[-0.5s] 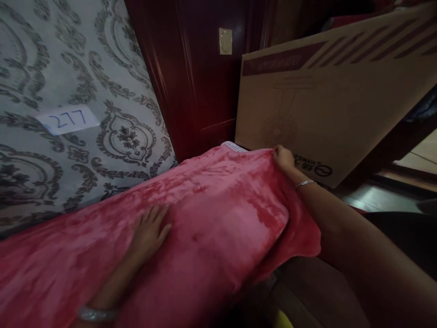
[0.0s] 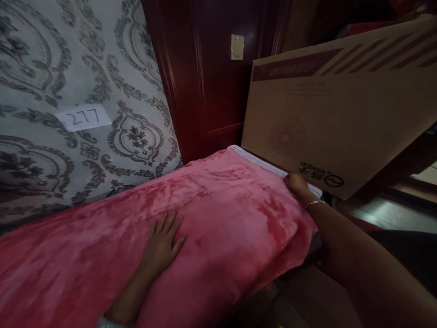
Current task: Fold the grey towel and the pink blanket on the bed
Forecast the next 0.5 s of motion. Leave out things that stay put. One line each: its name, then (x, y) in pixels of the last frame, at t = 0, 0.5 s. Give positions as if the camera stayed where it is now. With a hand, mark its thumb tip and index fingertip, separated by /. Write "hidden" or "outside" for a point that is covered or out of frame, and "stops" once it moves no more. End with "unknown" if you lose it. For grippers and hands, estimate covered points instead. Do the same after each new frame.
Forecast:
right hand: (286, 179)/(285, 181) (308, 189)/(310, 199)

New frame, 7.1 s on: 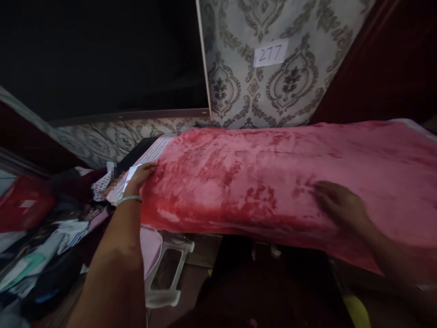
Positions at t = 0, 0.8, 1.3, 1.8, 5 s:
pink plush blanket: (280, 180) (279, 176) (274, 175) (278, 177) (277, 195)
left hand: (158, 170)/(158, 166) (142, 160)/(141, 156) (132, 155)/(131, 150) (127, 147)/(126, 145) unknown
right hand: (318, 191)/(312, 188) (275, 186)/(273, 179) (273, 184)/(270, 181) (272, 182)/(270, 184) (352, 206)/(343, 204)

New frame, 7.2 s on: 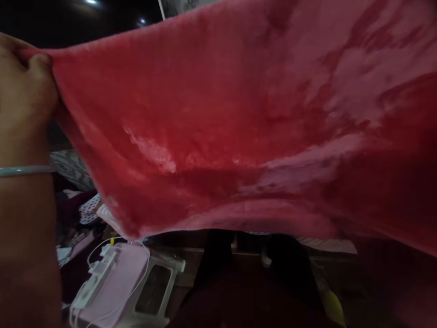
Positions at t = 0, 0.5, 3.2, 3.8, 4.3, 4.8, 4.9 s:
pink plush blanket: hidden (244, 178) (238, 172) (247, 177) (255, 179) (249, 177) (248, 179)

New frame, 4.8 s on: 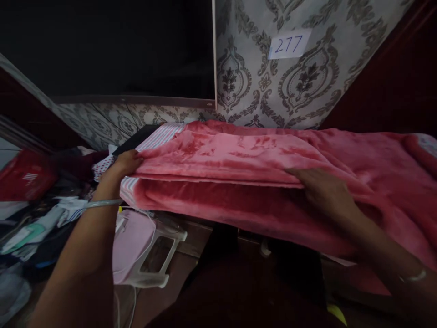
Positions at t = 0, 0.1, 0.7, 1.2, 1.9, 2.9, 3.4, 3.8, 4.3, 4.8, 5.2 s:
pink plush blanket: (283, 175) (281, 177) (273, 179) (279, 177) (272, 177) (264, 175) (245, 170) (245, 168) (244, 167) (248, 170) (248, 171)
right hand: (305, 182)/(285, 171) (295, 197)/(275, 187) (289, 210)/(271, 198) (294, 210)/(276, 197) (251, 161)/(244, 158) (237, 140)/(238, 142) (222, 157)/(221, 149) stops

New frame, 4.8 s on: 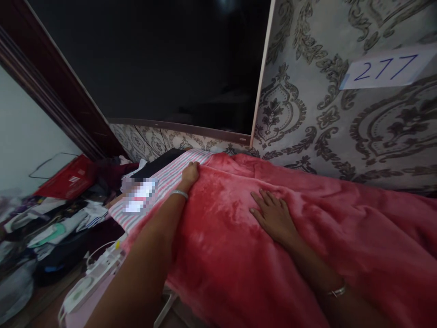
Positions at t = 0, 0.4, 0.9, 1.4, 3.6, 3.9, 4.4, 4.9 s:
pink plush blanket: (290, 232) (291, 235) (285, 236) (277, 236) (332, 266) outside (363, 314) (353, 271)

